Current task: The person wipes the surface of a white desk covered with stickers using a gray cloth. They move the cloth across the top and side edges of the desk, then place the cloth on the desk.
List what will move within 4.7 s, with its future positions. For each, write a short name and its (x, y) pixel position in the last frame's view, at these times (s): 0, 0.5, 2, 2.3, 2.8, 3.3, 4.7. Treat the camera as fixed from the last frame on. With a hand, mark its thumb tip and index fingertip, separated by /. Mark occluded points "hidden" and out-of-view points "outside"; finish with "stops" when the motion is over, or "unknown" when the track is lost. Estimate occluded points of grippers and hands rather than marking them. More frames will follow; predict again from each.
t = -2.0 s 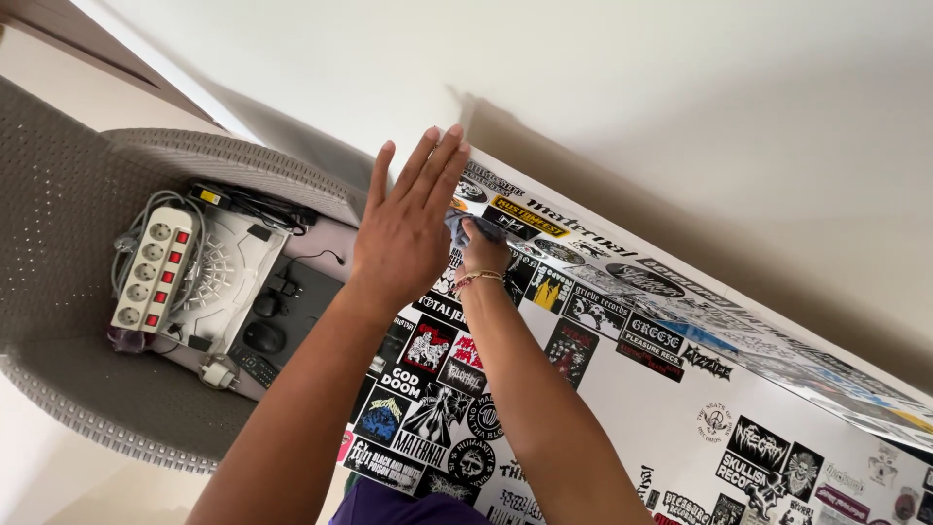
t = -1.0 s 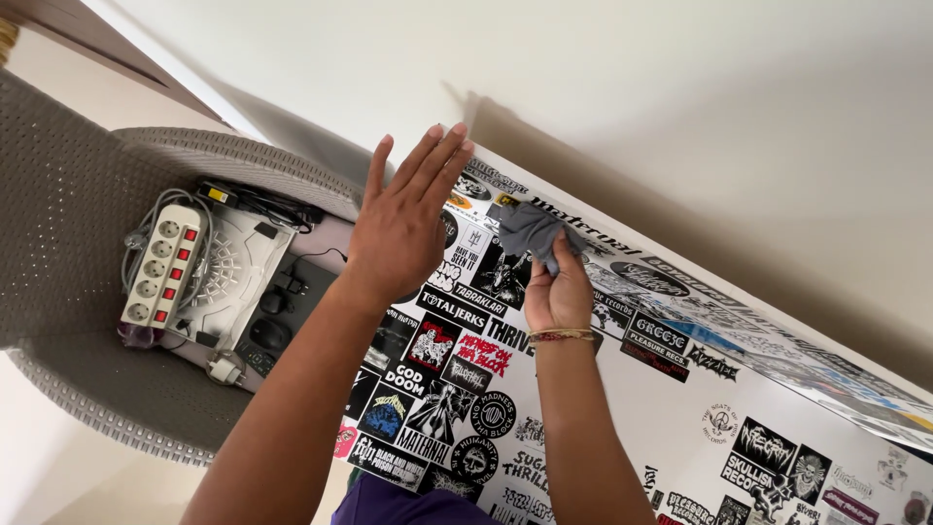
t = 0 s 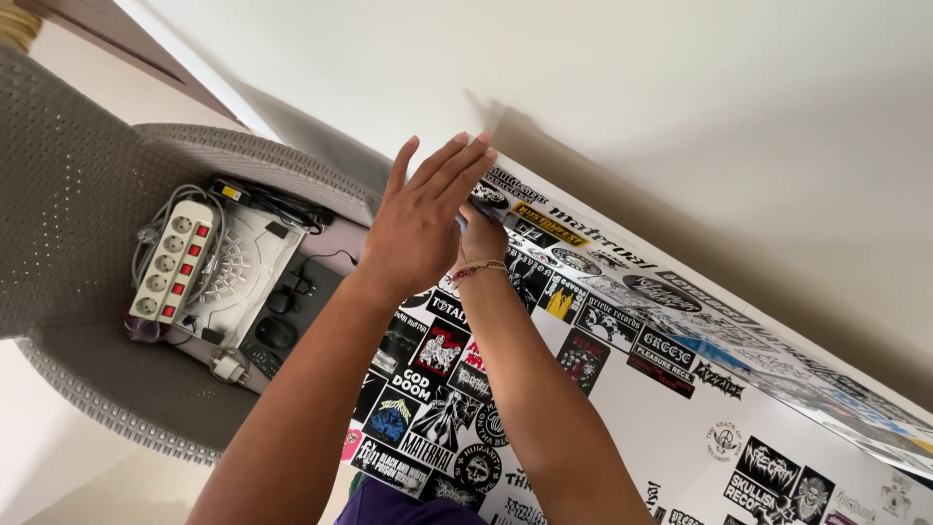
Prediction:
gray cloth: (478, 213) (484, 182) (593, 251) (505, 187) (671, 276) (893, 401) outside
left hand: (443, 212)/(493, 154) (435, 242)/(448, 147) (522, 374)/(557, 328) (533, 382)/(561, 347) (612, 390)/(655, 367) (717, 409)/(759, 391) (810, 425)/(857, 382)
right hand: (452, 200)/(462, 200) (518, 175)/(523, 177) (607, 267)/(599, 229) (502, 196)/(504, 165) (670, 297)/(678, 260) (875, 421)/(895, 383) outside

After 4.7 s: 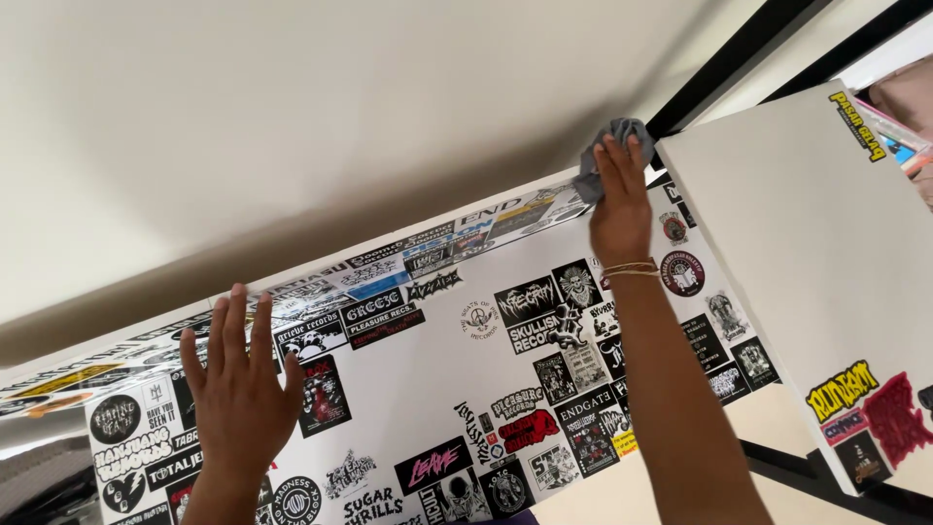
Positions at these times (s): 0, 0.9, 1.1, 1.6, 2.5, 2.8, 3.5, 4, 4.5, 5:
gray cloth: (612, 157) (348, 321) (204, 470) outside outside outside (58, 426) (66, 418) outside (38, 433)
left hand: (290, 354)/(265, 298) (259, 448)/(234, 401) (141, 501)/(146, 428) outside outside outside (74, 441)/(71, 429) (83, 429)/(98, 421) outside (53, 447)/(59, 432)
right hand: (611, 193)/(599, 147) (372, 330)/(338, 301) (226, 451)/(209, 419) outside/(76, 500) outside/(145, 510) outside/(137, 511) (157, 522)/(158, 513) outside/(163, 520) outside/(166, 519) outside/(183, 520)

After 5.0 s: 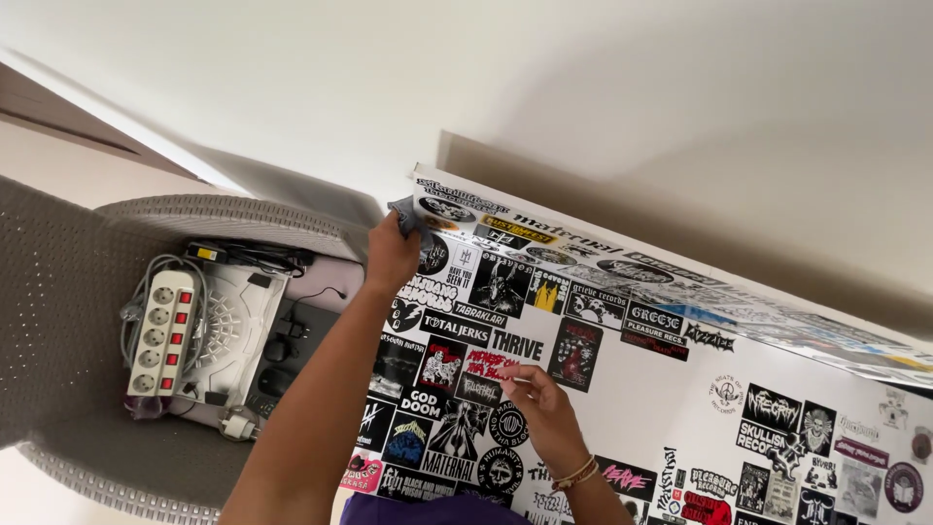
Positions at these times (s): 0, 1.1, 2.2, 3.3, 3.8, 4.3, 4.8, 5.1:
gray cloth: (405, 216) (523, 366) (598, 402) (423, 210) (435, 262) (473, 248) (627, 272) (584, 288)
left hand: (408, 234)/(412, 226) (504, 367)/(512, 356) (559, 390)/(557, 380) (432, 406)/(442, 393) (433, 406)/(444, 397) (475, 397)/(484, 392) (549, 398)/(553, 389) (613, 401)/(612, 393)
right hand: (503, 382)/(499, 378) (565, 380)/(554, 348) (619, 396)/(604, 370) (449, 241)/(411, 218) (432, 290)/(413, 279) (500, 260)/(463, 251) (634, 298)/(624, 283) (603, 314)/(594, 294)

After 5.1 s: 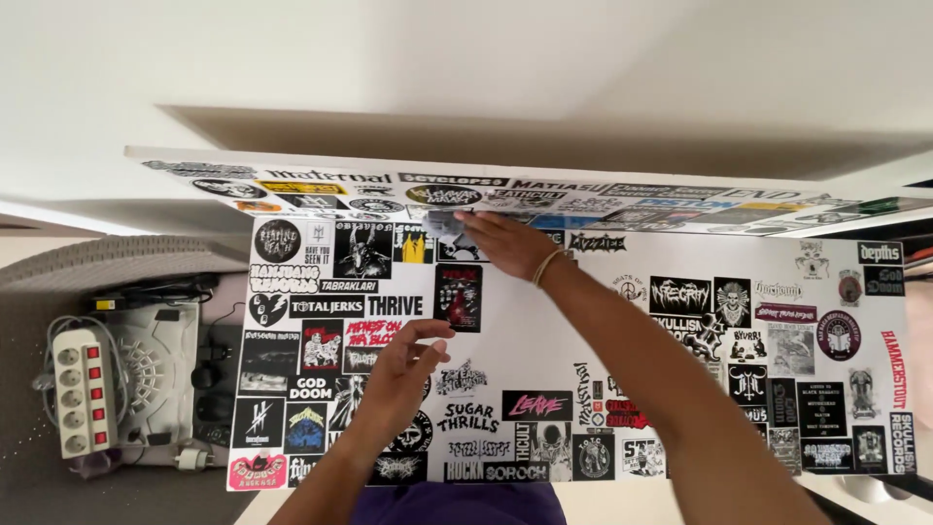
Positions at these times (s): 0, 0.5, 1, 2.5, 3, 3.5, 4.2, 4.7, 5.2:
gray cloth: (449, 226) (553, 207) (711, 238) (731, 238) (568, 228) (231, 246) (667, 292) (786, 288) (676, 271)
left hand: (441, 342)/(451, 332) (465, 336)/(475, 330) (535, 334)/(539, 325) (448, 379)/(453, 372) (337, 416)/(348, 401) (237, 469)/(247, 451) (490, 396)/(492, 377) (576, 421)/(574, 400) (494, 422)/(494, 400)
right hand: (481, 246)/(461, 228) (566, 231)/(558, 215) (715, 247)/(733, 236) (707, 244)/(730, 236) (544, 236)/(565, 224) (238, 261)/(223, 248) (674, 313)/(683, 288) (774, 301)/(792, 279) (655, 285)/(670, 264)

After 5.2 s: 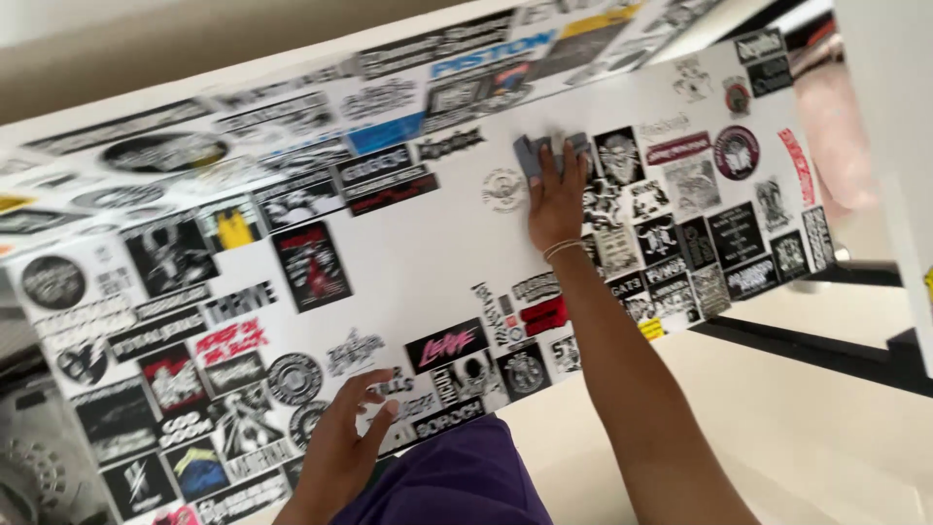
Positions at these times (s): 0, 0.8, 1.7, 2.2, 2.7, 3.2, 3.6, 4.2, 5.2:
gray cloth: (550, 153) (81, 400) (716, 176) (623, 182) (363, 248) (102, 406) (198, 393) (726, 185) (468, 272)
left hand: (392, 401)/(393, 375) outside (464, 417)/(460, 390) (457, 418)/(454, 393) (312, 490)/(316, 454) outside outside/(257, 509) (522, 424)/(518, 394) (376, 521)/(374, 481)
right hand: (535, 178)/(541, 149) (107, 411)/(64, 419) (719, 187)/(730, 159) (603, 208)/(613, 178) (356, 287)/(350, 254) (143, 423)/(98, 417) (245, 403)/(218, 392) (720, 212)/(726, 189) (454, 303)/(455, 271)

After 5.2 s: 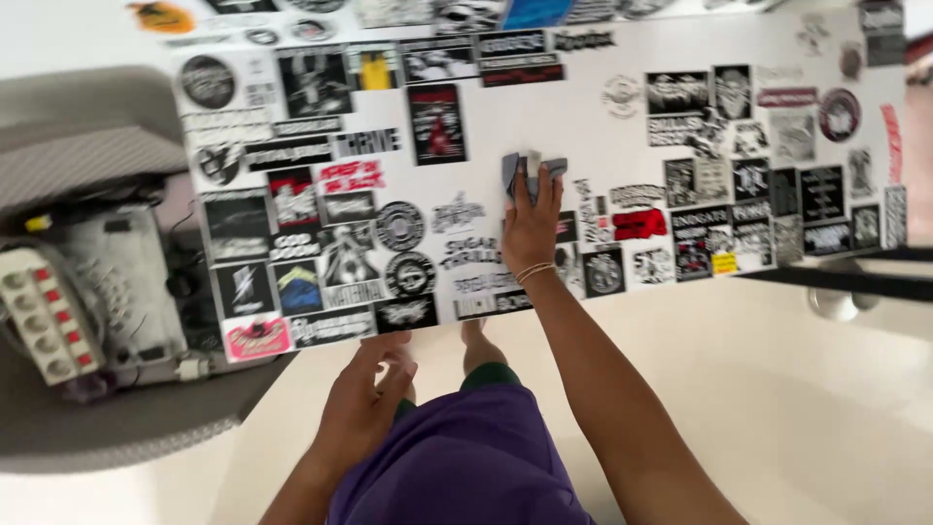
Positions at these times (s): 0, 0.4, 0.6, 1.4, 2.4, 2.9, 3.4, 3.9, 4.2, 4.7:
gray cloth: (532, 174) (296, 192) (194, 241) (751, 208) (652, 202) (415, 214) (207, 291) (630, 209) (799, 224) (735, 233)
left hand: (408, 365)/(410, 334) (296, 400)/(294, 374) (275, 414)/(276, 385) (551, 346)/(553, 315) (537, 347)/(530, 320) (374, 383)/(372, 351) (300, 414)/(297, 385) (478, 363)/(477, 334) (586, 347)/(576, 320) (580, 352)/(572, 325)
right hand: (510, 203)/(519, 170) (324, 234)/(275, 187) (230, 265)/(186, 250) (739, 240)/(749, 215) (629, 227)/(644, 199) (414, 261)/(396, 220) (237, 310)/(210, 302) (630, 240)/(622, 232) (785, 239)/(798, 216) (718, 259)/(724, 233)

